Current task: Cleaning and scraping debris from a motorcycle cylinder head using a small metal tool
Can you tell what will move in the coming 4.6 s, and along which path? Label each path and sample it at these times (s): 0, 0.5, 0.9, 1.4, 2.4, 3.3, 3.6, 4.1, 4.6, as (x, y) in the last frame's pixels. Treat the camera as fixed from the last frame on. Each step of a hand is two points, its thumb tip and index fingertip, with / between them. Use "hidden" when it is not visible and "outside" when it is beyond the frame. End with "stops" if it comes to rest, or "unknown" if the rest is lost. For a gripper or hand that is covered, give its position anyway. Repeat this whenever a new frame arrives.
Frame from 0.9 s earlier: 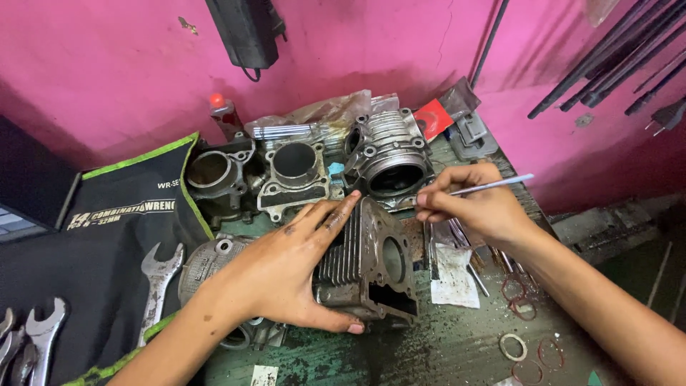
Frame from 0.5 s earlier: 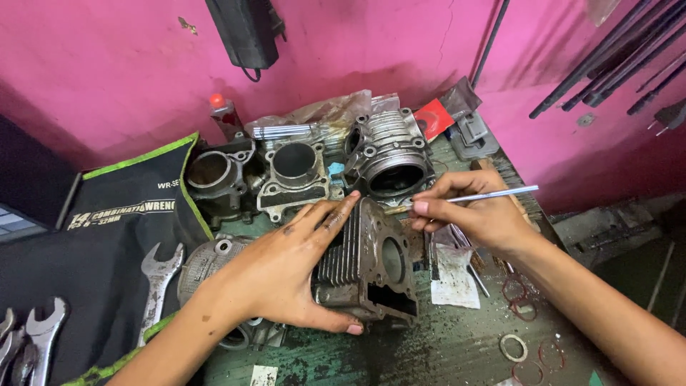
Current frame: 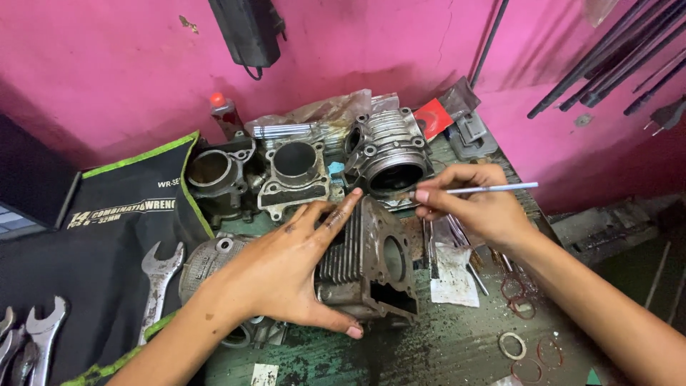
dark finned cylinder block: (367, 259) (367, 263) (372, 263) (382, 270) (370, 237) (370, 243) (377, 246) (371, 232) (366, 231)
thin silver-handled scraping tool: (461, 191) (463, 218) (488, 214) (480, 216) (490, 220) (478, 195) (477, 204) (479, 223) (485, 226)
left hand: (357, 340)/(359, 186) (360, 333)/(347, 179) (382, 338)/(341, 204) (395, 335)/(344, 225) (375, 297)/(342, 202) (373, 291)/(352, 202) (371, 293)/(365, 205) (354, 267)/(346, 190) (345, 271)/(351, 193)
right hand: (419, 195)/(418, 194) (415, 233)/(421, 221) (421, 215)/(426, 205) (425, 217)/(426, 214) (430, 219)/(432, 214) (431, 213)/(437, 212) (428, 228)/(441, 226) (423, 235)/(439, 239) (431, 236)/(453, 243)

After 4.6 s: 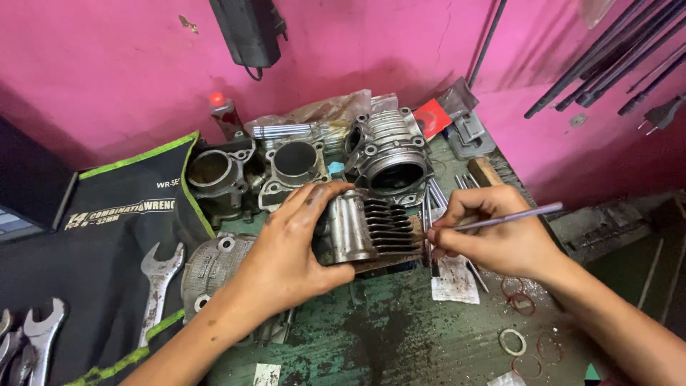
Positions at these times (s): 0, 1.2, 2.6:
thin silver-handled scraping tool: (485, 223) (490, 243) (485, 238)
right hand: (431, 234)/(453, 240) (428, 257)/(433, 247) (424, 244)/(429, 236)

